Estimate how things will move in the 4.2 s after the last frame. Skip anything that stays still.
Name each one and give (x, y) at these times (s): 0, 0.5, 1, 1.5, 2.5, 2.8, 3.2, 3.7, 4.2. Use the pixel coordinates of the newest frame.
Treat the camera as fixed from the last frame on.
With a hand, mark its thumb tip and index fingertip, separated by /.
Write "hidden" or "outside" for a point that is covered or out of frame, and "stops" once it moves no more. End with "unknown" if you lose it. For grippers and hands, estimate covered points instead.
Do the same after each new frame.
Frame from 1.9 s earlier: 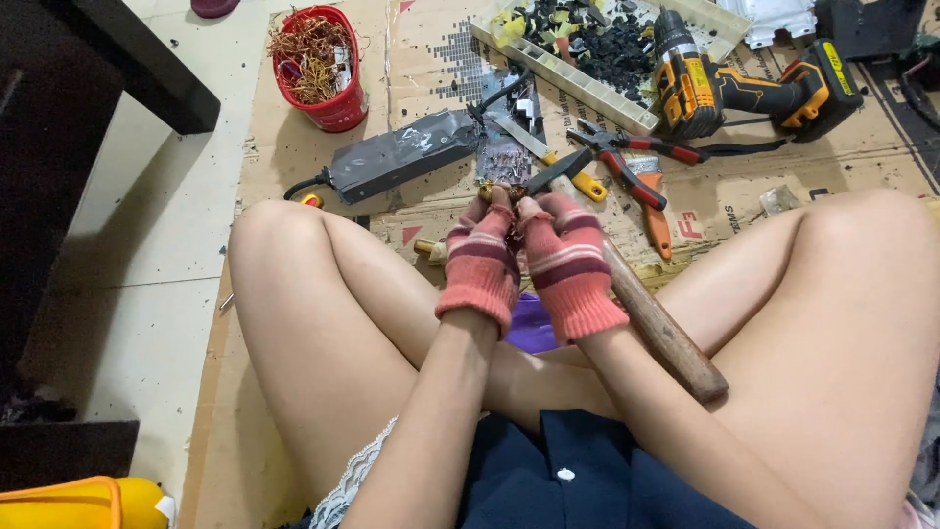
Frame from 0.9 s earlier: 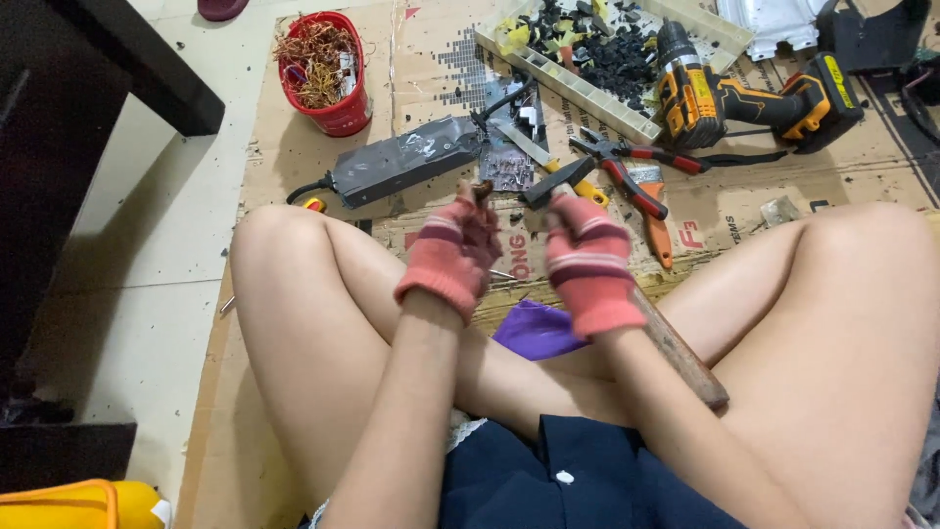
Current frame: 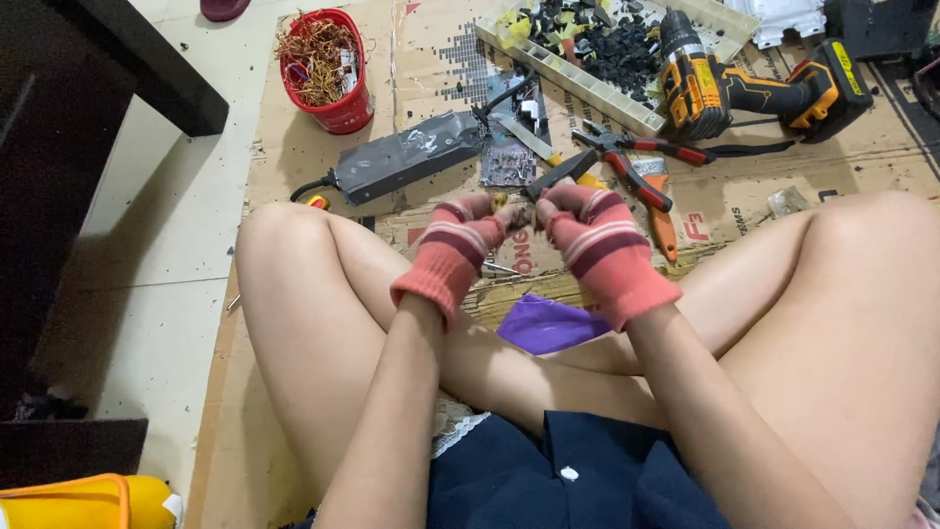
small copper wire coil with yellow tape: (515, 210) (468, 182) (491, 227) (467, 193) (503, 182) (468, 186) (462, 174) (483, 180) (484, 206)
left hand: (510, 209)/(502, 205) (453, 183)/(469, 186) (506, 227)/(489, 227) (469, 199)/(466, 179) (493, 175)/(491, 175) (449, 171)/(451, 184) (462, 162)/(458, 173) (493, 164)/(476, 175) (477, 182)/(474, 192)
right hand: (539, 206)/(528, 210) (519, 218)/(510, 213) (522, 219)/(517, 223) (555, 222)/(558, 209) (586, 205)/(579, 202) (518, 217)/(546, 161) (522, 250)/(548, 198) (543, 210)/(576, 179) (473, 248)/(477, 202)

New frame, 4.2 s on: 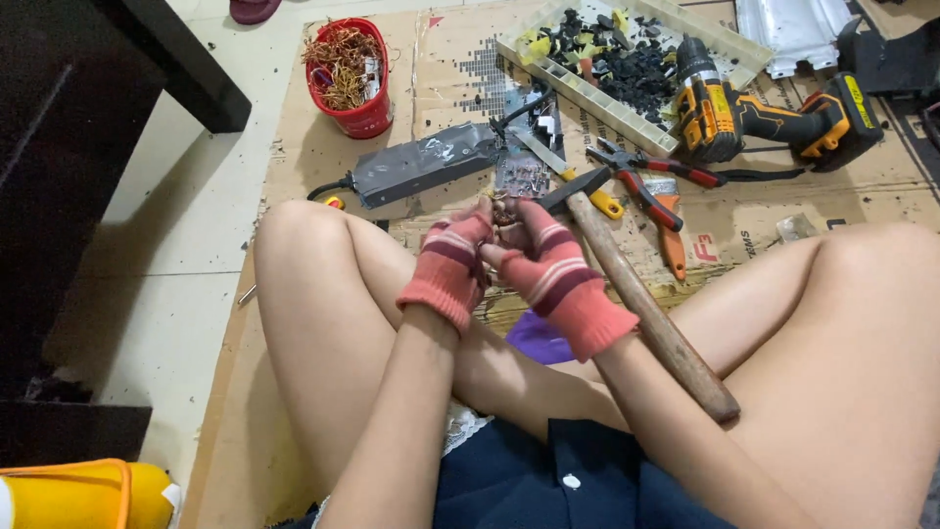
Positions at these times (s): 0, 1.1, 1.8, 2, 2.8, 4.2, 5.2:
small copper wire coil with yellow tape: (501, 216) (511, 208) (505, 195) (510, 205) (468, 181) (542, 210) (522, 206)
left hand: (495, 192)/(490, 202) (518, 203)/(516, 199) (505, 184)/(495, 195) (489, 188)/(509, 203) (453, 172)/(465, 193) (558, 221)/(543, 201) (534, 205)/(518, 203)
right hand: (489, 255)/(495, 211) (537, 208)/(531, 236) (521, 241)/(526, 237) (529, 240)/(525, 240) (516, 240)/(518, 250) (569, 205)/(558, 214) (548, 234)/(552, 237)

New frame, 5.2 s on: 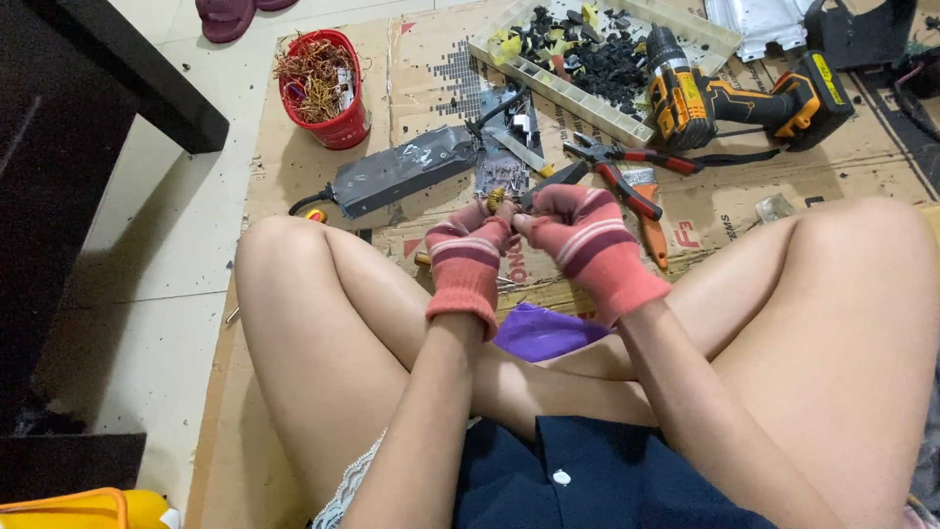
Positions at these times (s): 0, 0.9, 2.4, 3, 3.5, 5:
small copper wire coil with yellow tape: (501, 201) (524, 193) (583, 147) (491, 185) (472, 179) (497, 183)
left hand: (513, 199)/(498, 199) (506, 196)/(518, 171) (587, 162)/(598, 108) (489, 198)/(494, 181) (474, 198)/(475, 184) (481, 161)/(479, 165)
right hand: (527, 228)/(531, 231) (549, 195)/(551, 207) (621, 140)/(597, 161) (596, 175)/(596, 187) (534, 198)/(505, 131) (528, 200)/(518, 200)

